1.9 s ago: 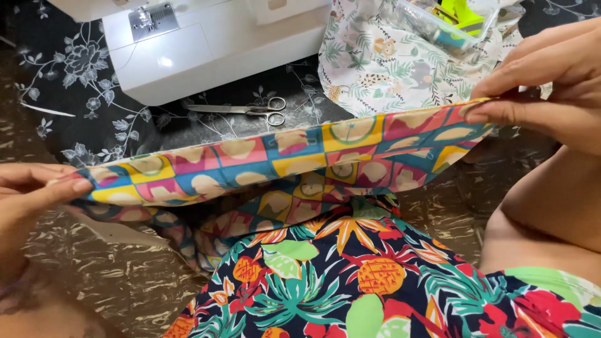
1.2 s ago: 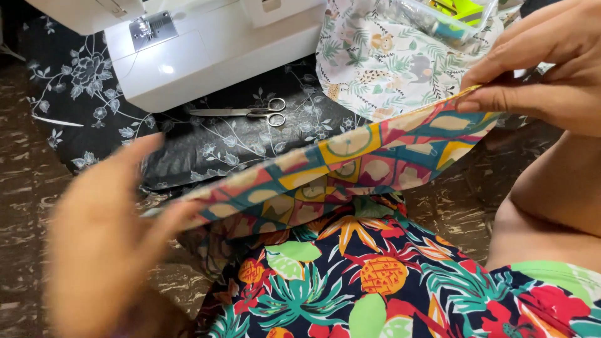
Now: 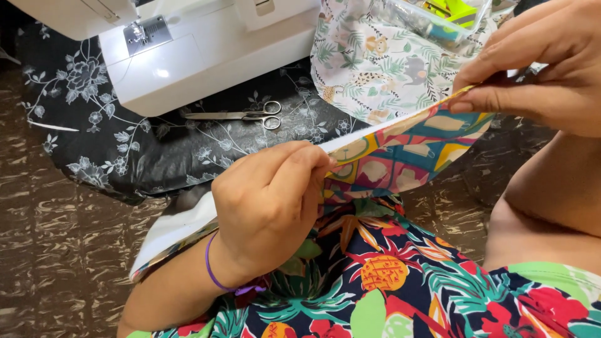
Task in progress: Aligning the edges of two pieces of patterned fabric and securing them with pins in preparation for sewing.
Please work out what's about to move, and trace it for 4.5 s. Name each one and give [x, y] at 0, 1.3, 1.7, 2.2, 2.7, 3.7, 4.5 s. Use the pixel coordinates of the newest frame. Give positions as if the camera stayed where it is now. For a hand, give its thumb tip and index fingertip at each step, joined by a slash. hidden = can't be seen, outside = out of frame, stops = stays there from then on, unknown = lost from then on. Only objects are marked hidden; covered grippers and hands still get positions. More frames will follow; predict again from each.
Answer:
colorful checkered fabric layered with a white-backed piece: [362, 169] [347, 174] [348, 173] [349, 171] [386, 168] [382, 169] [372, 171]
left hand: [313, 157]/[321, 162] [287, 170]/[269, 182] [288, 163]/[265, 162] [296, 168]/[295, 142] [373, 153]/[347, 161] [364, 152]/[350, 153] [355, 147]/[349, 143]
right hand: [449, 102]/[455, 89] [457, 106]/[458, 93] [456, 122]/[455, 110] [459, 119]/[459, 103] [459, 117]/[461, 103] [465, 130]/[465, 113] [496, 162]/[498, 118]

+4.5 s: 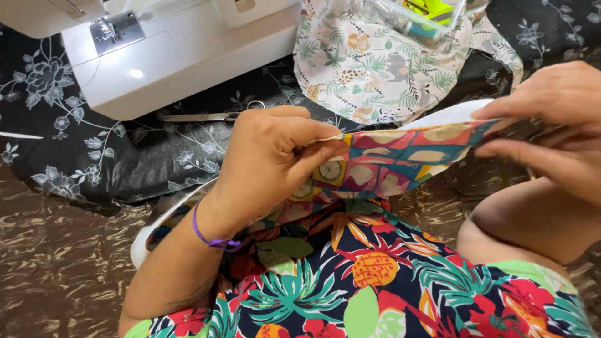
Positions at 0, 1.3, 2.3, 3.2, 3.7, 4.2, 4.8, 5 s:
colorful checkered fabric layered with a white-backed piece: [362, 169] [354, 173] [345, 161] [319, 146] [318, 147] [321, 138] stops
left hand: [346, 146]/[338, 141] [327, 137]/[324, 139] [291, 137]/[301, 130] [290, 116]/[289, 109] [292, 115]/[289, 109] [292, 121]/[295, 109] [286, 117]/[294, 116] [286, 116]/[294, 115]
right hand: [479, 154]/[479, 112] [500, 127]/[532, 112] [490, 103]/[481, 122] [399, 89]/[404, 100] [406, 90]/[406, 100] [408, 71]/[416, 69] [394, 82]/[407, 71] [395, 86]/[410, 68]

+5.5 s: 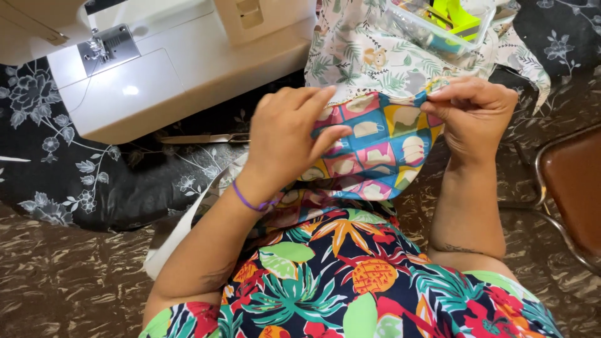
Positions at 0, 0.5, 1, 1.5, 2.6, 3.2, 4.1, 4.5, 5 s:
left hand: [351, 131]/[333, 91] [360, 125]/[359, 123] [353, 122]/[353, 123] [353, 125]/[357, 121] [354, 136]/[358, 131] [355, 132]/[358, 126] [353, 129]/[357, 125] [353, 129]/[356, 125] [351, 127]/[351, 123]
right hand: [419, 100]/[434, 93] [417, 103]/[431, 94] [462, 96]/[479, 94] [376, 111]/[376, 113] [401, 63]/[406, 57] [392, 59]/[396, 46] outside/[449, 1] outside/[456, 11] [446, 54]/[441, 70]

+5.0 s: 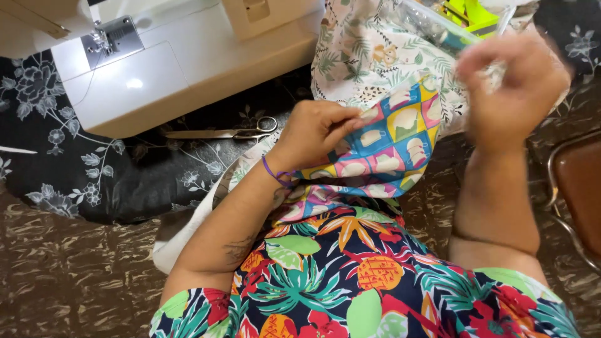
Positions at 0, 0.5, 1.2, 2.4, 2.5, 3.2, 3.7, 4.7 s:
colorful checkered fabric layered with a white-backed piece: [362, 158] [329, 162] [333, 157] [350, 154] [351, 154] [385, 162] [384, 150] [382, 145]
small green sewing clip: hidden hidden hidden [329, 118] [329, 118] [308, 133] [293, 144] hidden
left hand: [362, 125]/[362, 120] [288, 87]/[325, 67] [317, 151]/[297, 119] [297, 146]/[293, 149] [297, 146]/[292, 148] [417, 111]/[405, 79] [412, 92]/[411, 92] [404, 91]/[395, 104]
right hand: [468, 50]/[461, 67] [332, 138]/[335, 135] [343, 125]/[348, 112] [407, 96]/[416, 88] [408, 98]/[414, 83] [430, 95]/[441, 90] [431, 83]/[441, 75] [433, 57]/[430, 61]

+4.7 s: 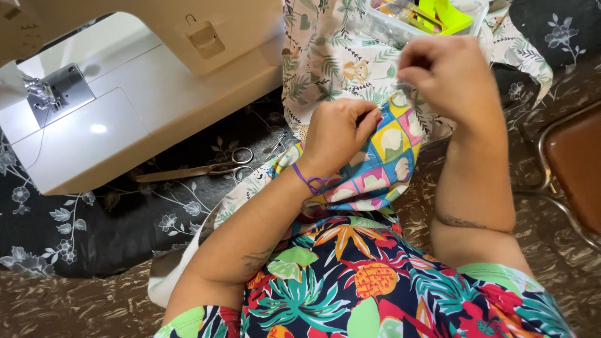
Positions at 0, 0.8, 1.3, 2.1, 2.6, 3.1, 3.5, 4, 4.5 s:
colorful checkered fabric layered with a white-backed piece: [362, 169] [358, 176] [359, 178] [359, 175] [353, 175] [355, 174] [355, 172] [349, 173] [347, 173]
left hand: [378, 113]/[370, 125] [372, 111]/[379, 107] [376, 116]/[385, 111] [379, 115]/[389, 110] [379, 112]/[391, 113] [379, 112]/[391, 112] [359, 138]/[359, 117] [346, 143]/[335, 134] [345, 139]/[333, 137]
right hand: [404, 72]/[401, 77] [393, 118]/[400, 112] [391, 114]/[393, 110] [398, 101]/[406, 102] [390, 110]/[392, 103] [396, 112]/[397, 83] [397, 110]/[401, 106] [400, 108]/[404, 106] [402, 106]/[406, 106]

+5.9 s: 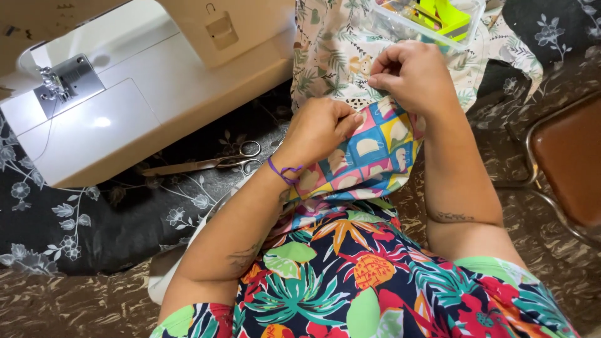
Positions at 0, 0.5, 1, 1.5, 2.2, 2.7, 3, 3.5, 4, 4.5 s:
colorful checkered fabric layered with a white-backed piece: [352, 164] [349, 168] [344, 171] [341, 174] [337, 173] [333, 174] stops
left hand: [360, 117]/[339, 132] [357, 115]/[357, 127] [357, 117]/[358, 122] [357, 120]/[357, 123] [351, 123]/[356, 126] [351, 127]/[357, 128] [347, 124]/[355, 126] [343, 126]/[357, 122] [343, 124]/[358, 123] [332, 138]/[339, 121]
right hand: [371, 81]/[376, 76] [377, 112]/[375, 110] [380, 110]/[374, 114] [372, 112]/[362, 115] [364, 113]/[367, 113] [365, 119]/[377, 110] [363, 117]/[376, 109] [365, 115]/[382, 112] [363, 115]/[378, 116] [362, 118]/[374, 103]

